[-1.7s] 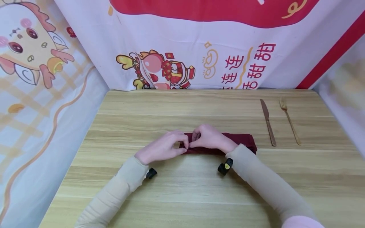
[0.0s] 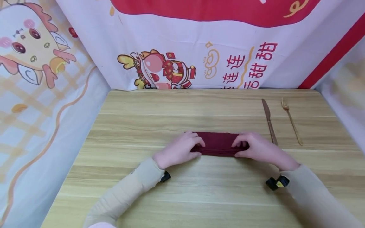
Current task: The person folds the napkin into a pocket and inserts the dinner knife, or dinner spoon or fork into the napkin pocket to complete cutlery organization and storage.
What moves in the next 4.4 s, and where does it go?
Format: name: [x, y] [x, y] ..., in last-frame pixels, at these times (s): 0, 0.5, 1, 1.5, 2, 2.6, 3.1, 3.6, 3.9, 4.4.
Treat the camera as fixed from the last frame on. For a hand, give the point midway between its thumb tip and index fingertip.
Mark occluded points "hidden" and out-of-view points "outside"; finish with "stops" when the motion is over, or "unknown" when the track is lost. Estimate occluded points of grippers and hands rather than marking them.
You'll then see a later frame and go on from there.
burgundy cloth napkin: [217, 144] [217, 142] [215, 142] [214, 142] [213, 143] [212, 143] [212, 143] [213, 142] [213, 141] [213, 137]
left hand: [199, 150] [193, 148] [188, 146] [202, 150] [201, 150] [176, 146] [181, 149] [181, 147] [181, 145] [181, 133]
right hand: [230, 152] [237, 152] [236, 151] [240, 150] [239, 154] [236, 151] [236, 154] [236, 151] [237, 149] [240, 139]

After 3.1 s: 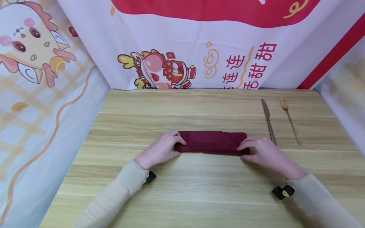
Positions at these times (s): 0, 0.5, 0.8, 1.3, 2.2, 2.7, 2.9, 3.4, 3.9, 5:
left hand: [180, 149] [181, 146] [181, 144] [181, 133] [179, 128] [178, 133] [179, 136] [181, 135] [187, 148] [187, 149]
right hand: [236, 153] [236, 150] [237, 149] [239, 138] [233, 132] [234, 135] [233, 137] [234, 136] [231, 136] [231, 134]

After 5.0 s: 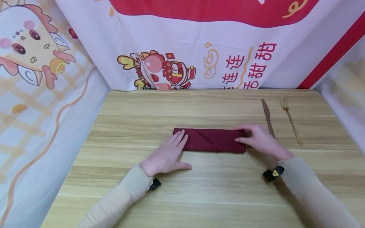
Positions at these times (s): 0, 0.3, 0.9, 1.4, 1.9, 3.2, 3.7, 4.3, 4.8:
burgundy cloth napkin: [209, 140] [210, 137] [209, 137] [208, 137] [209, 135] [211, 134] stops
left hand: [187, 150] [190, 159] [193, 158] [194, 160] [205, 172] [208, 171] [219, 171] unknown
right hand: [232, 134] [232, 125] [230, 126] [224, 136] [217, 128] [214, 125] [208, 122] [227, 108] [250, 108]

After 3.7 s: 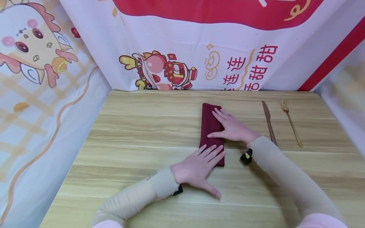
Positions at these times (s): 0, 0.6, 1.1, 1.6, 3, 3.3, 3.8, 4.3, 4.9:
gold fork: [291, 121] [291, 121] [291, 121] [291, 121] [289, 124] [289, 123] [290, 126] [285, 114] [245, 118]
right hand: [208, 123] [228, 109] [251, 110] [278, 119] [289, 134] [290, 134] [291, 134] [281, 126] [244, 130]

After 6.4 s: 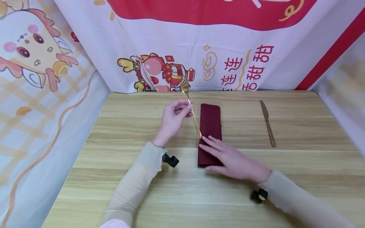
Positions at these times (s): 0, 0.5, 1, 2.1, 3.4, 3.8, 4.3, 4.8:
gold fork: [192, 110] [195, 110] [201, 111] [205, 124] [205, 130] stops
left hand: [189, 105] [193, 105] [199, 108] [203, 125] [202, 133] [201, 133] [201, 134] [200, 130]

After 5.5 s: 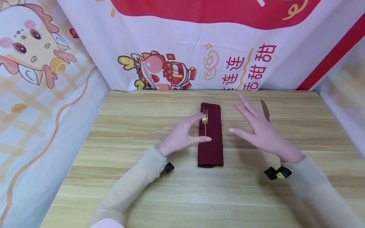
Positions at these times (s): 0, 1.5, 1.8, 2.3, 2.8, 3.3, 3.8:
gold dinner knife: [267, 117] [267, 117] [267, 117] [268, 123] [267, 124] [271, 121] [271, 114]
left hand: [205, 126] [219, 162] unknown
right hand: [229, 116] [270, 114] [267, 121] [263, 125] [263, 127] [266, 122] [265, 115]

